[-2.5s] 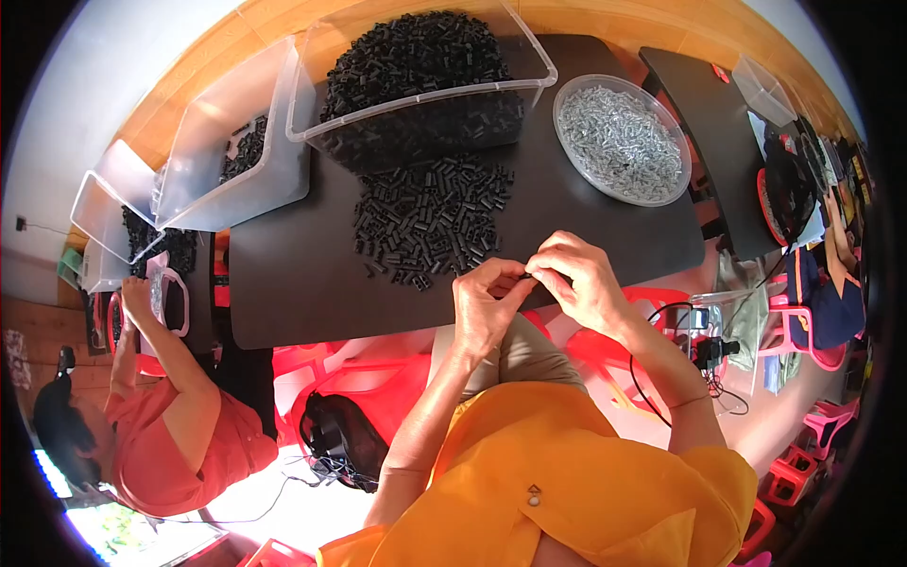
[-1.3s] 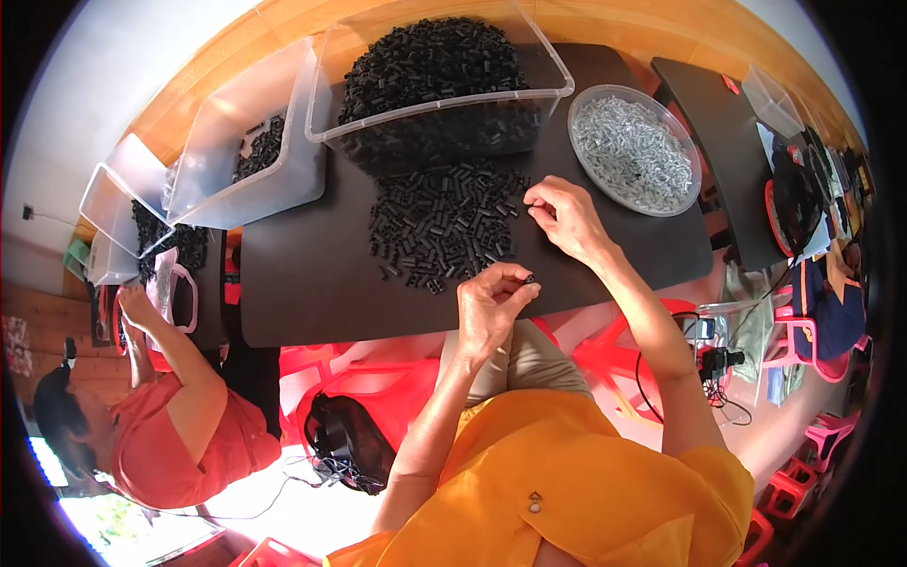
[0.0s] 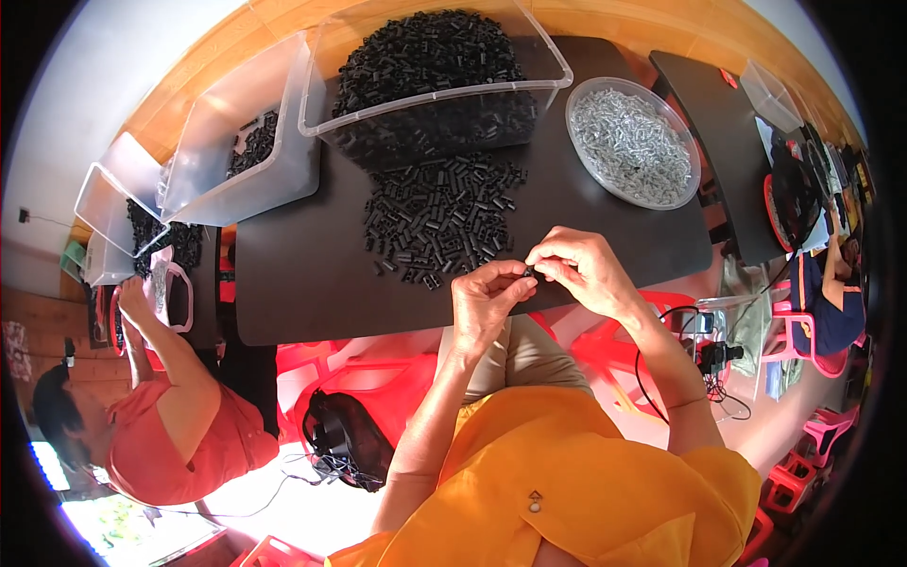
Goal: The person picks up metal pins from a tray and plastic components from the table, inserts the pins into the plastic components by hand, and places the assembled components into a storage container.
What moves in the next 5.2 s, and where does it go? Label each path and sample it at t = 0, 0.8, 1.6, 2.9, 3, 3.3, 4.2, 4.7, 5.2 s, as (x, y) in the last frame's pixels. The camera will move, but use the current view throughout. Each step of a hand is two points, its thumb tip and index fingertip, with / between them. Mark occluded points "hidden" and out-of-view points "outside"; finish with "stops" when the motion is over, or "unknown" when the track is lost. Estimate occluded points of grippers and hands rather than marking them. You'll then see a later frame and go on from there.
black plastic component: hidden hidden hidden hidden hidden hidden (531, 182) (534, 218) (535, 260)
left hand: (527, 279)/(524, 266) (531, 281)/(528, 273) (530, 274)/(529, 265) (530, 278)/(533, 273) (529, 279)/(532, 273) (315, 127)/(309, 117) (502, 248)/(502, 226) (532, 252)/(529, 240) (536, 267)/(534, 256)
right hand: (541, 263)/(534, 259) (543, 263)/(541, 262) (543, 271)/(537, 247) (526, 286)/(541, 268) (525, 288)/(541, 268) (558, 236)/(572, 222) (534, 189)/(535, 173) (541, 261)/(535, 230) (601, 132)/(598, 124)

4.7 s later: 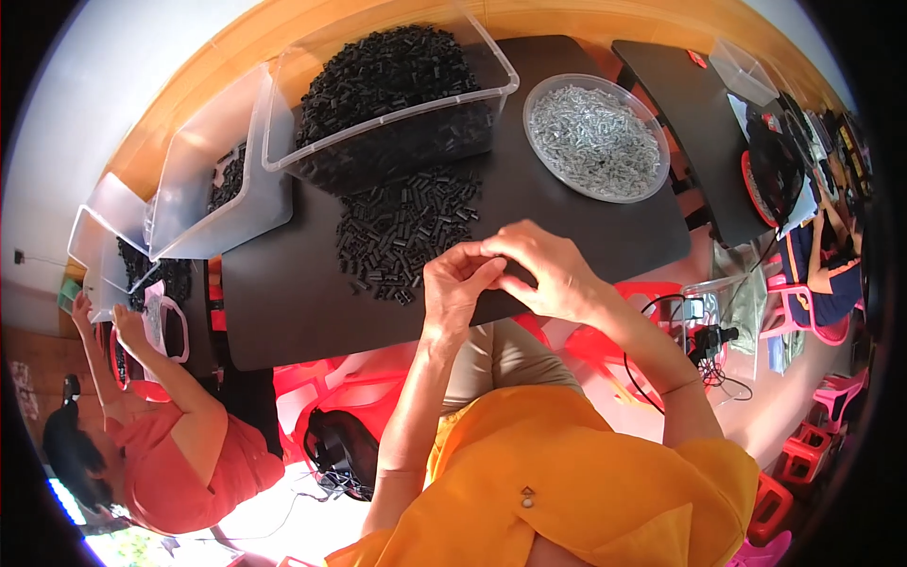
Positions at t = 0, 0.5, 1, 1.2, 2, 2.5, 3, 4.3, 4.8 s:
black plastic component: (501, 226) (505, 267) (505, 267) hidden hidden hidden (534, 230) (504, 276) (505, 274)
small silver metal pin: hidden hidden (578, 126) (577, 132) (588, 133) (565, 174) (534, 224) hidden hidden
left hand: (499, 260)/(495, 249) (506, 274)/(503, 263) (505, 271)/(504, 260) (528, 209)/(536, 201) (586, 134)/(585, 134) (577, 143)/(573, 129) (534, 237)/(529, 223) (509, 281)/(502, 272) (509, 279)/(502, 271)
right hand: (508, 269)/(495, 239) (566, 131)/(561, 122) (582, 117)/(577, 118) (586, 127)/(578, 125) (590, 142)/(589, 129) (608, 134)/(602, 123) (545, 221)/(539, 217) (484, 195)/(491, 187) (493, 191)/(494, 183)

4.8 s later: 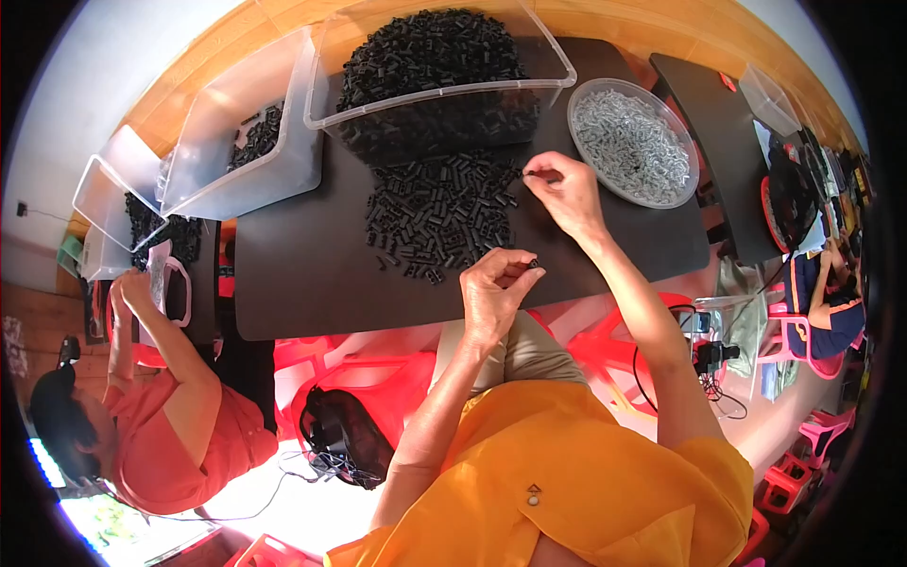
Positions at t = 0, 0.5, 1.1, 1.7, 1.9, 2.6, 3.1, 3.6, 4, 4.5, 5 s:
black plastic component: (526, 173) (541, 250) (535, 260) (538, 272) (538, 269) (538, 260) (538, 253) (546, 265) (547, 267) (545, 269) hidden
left hand: (538, 270)/(531, 260) (532, 271)/(527, 256) (533, 272)/(529, 258) (534, 281)/(535, 271) (533, 278)/(535, 272) (532, 276)/(532, 266) (531, 263)/(530, 255) (533, 267)/(536, 264) (533, 268)/(540, 267) (530, 266)/(538, 270) (521, 255)/(533, 264)
right hand: (529, 181)/(530, 174) (550, 251)/(545, 245) (544, 259)/(539, 253) (545, 271)/(544, 266) (545, 272)/(547, 268) (541, 268)/(544, 263) (542, 274)/(547, 236) (538, 275)/(555, 255) (535, 281)/(551, 257) (535, 280)/(550, 263) (528, 273)/(546, 260)

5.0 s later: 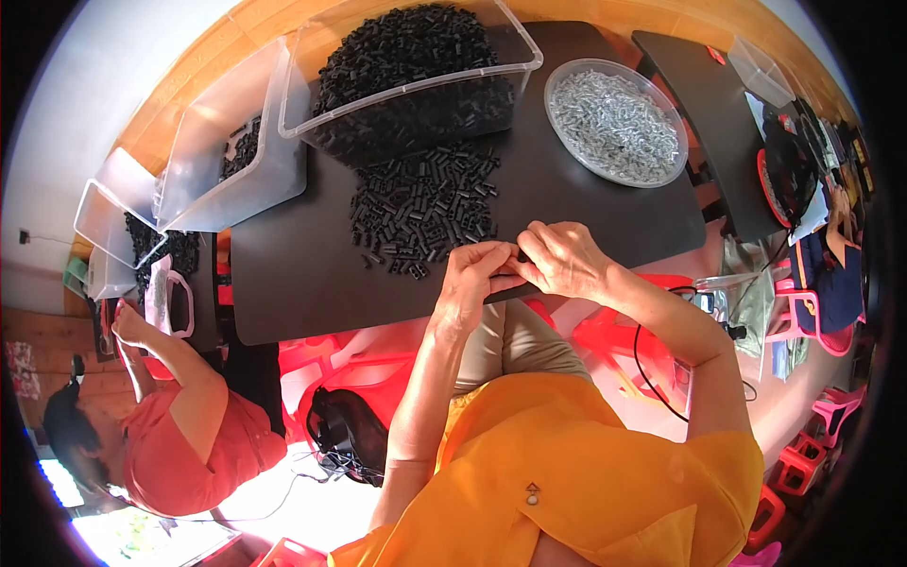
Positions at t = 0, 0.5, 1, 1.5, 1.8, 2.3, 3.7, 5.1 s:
black plastic component: hidden hidden (495, 229) (496, 229) (508, 224) (517, 223) (526, 260) (523, 256)
left hand: (505, 245)/(519, 253) (249, 153)/(246, 149) (289, 261)/(293, 240) (313, 442)/(304, 413) (334, 486)/(308, 453) (353, 544)/(298, 506) (525, 267)/(524, 254) (524, 261)/(521, 248)
right hand: (516, 263)/(533, 248) (536, 232)/(544, 207) (525, 240)/(530, 228) (496, 238)/(504, 222) (511, 232)/(511, 219) (524, 231)/(523, 221) (578, 116)/(577, 115) (603, 102)/(600, 103)

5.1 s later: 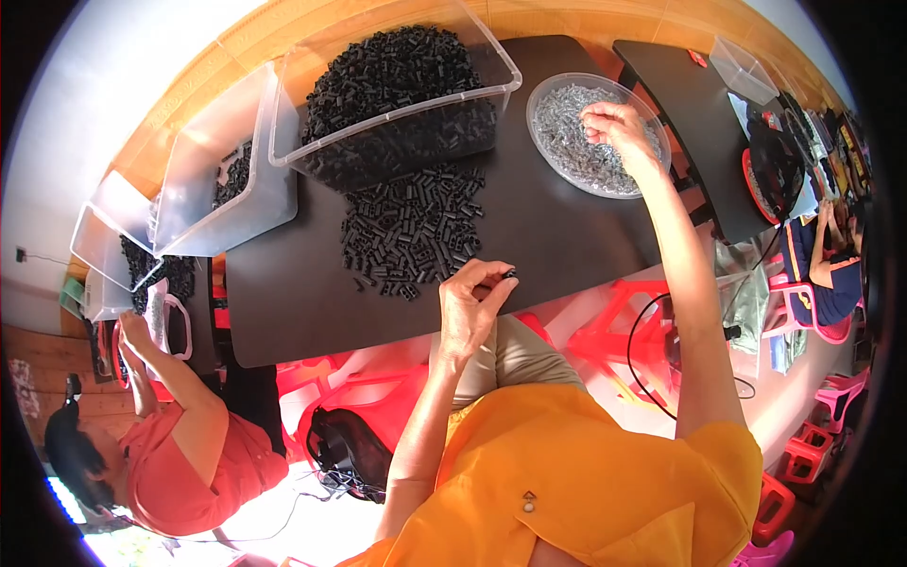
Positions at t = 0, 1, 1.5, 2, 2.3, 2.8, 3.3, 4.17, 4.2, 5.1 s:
black plastic component: (510, 274) (570, 138) (557, 192) (518, 275) (503, 276) (504, 276) (500, 275) (499, 278) (499, 279) (506, 273)
small silver metal pin: (582, 118) (586, 131) (561, 183) (522, 272) hidden hidden hidden hidden hidden hidden
black plastic component: hidden hidden hidden hidden hidden (483, 209) (504, 270) (503, 272) (503, 273) (511, 272)
left hand: (511, 279)/(508, 266) (574, 140)/(569, 138) (557, 199)/(554, 187) (521, 281)/(519, 268) (504, 283)/(502, 272) (505, 284)/(502, 273) (504, 281)/(501, 272) (503, 284)/(501, 273) (502, 283)/(501, 272) (492, 274)/(502, 269)
right hand: (585, 116)/(582, 117) (598, 129)/(588, 124) (570, 182)/(566, 177) (527, 271)/(525, 269) (507, 227)/(504, 222) (490, 211)/(489, 202) (512, 264)/(507, 258) (507, 268)/(501, 254) (508, 269)/(501, 253) (503, 279)/(520, 259)

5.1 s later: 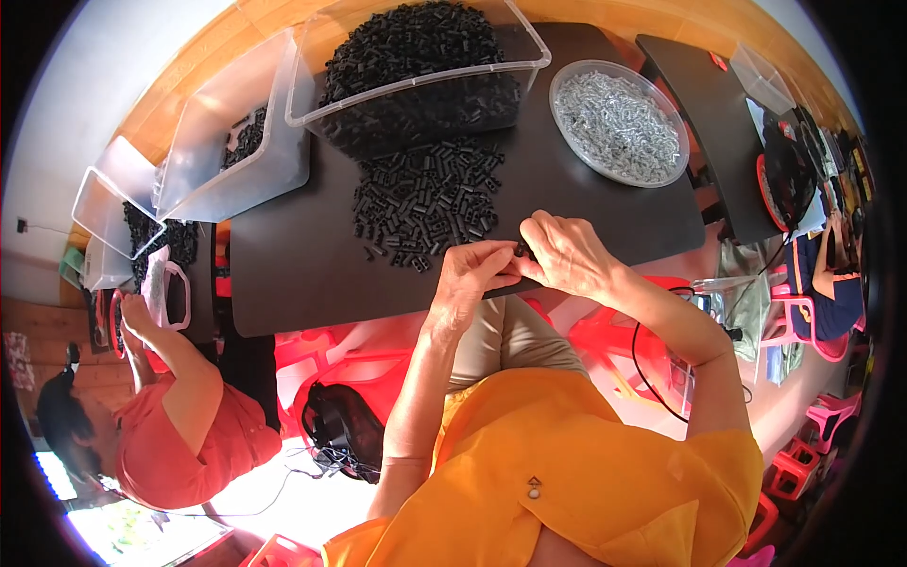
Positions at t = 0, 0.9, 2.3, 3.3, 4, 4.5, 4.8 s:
black plastic component: hidden hidden (518, 198) (518, 243) (517, 242) (519, 241) hidden
left hand: (508, 250)/(517, 246) (386, 199)/(394, 198) (488, 257)/(485, 239) (515, 248)/(519, 237) (515, 249)/(518, 239) (517, 247)/(518, 235) (554, 161)/(572, 158)
right hand: (518, 256)/(537, 237) (535, 236)/(550, 193) (526, 205)/(523, 194) (597, 126)/(590, 119) (602, 123)/(596, 116) (608, 125)/(605, 120) (613, 130)/(607, 122)

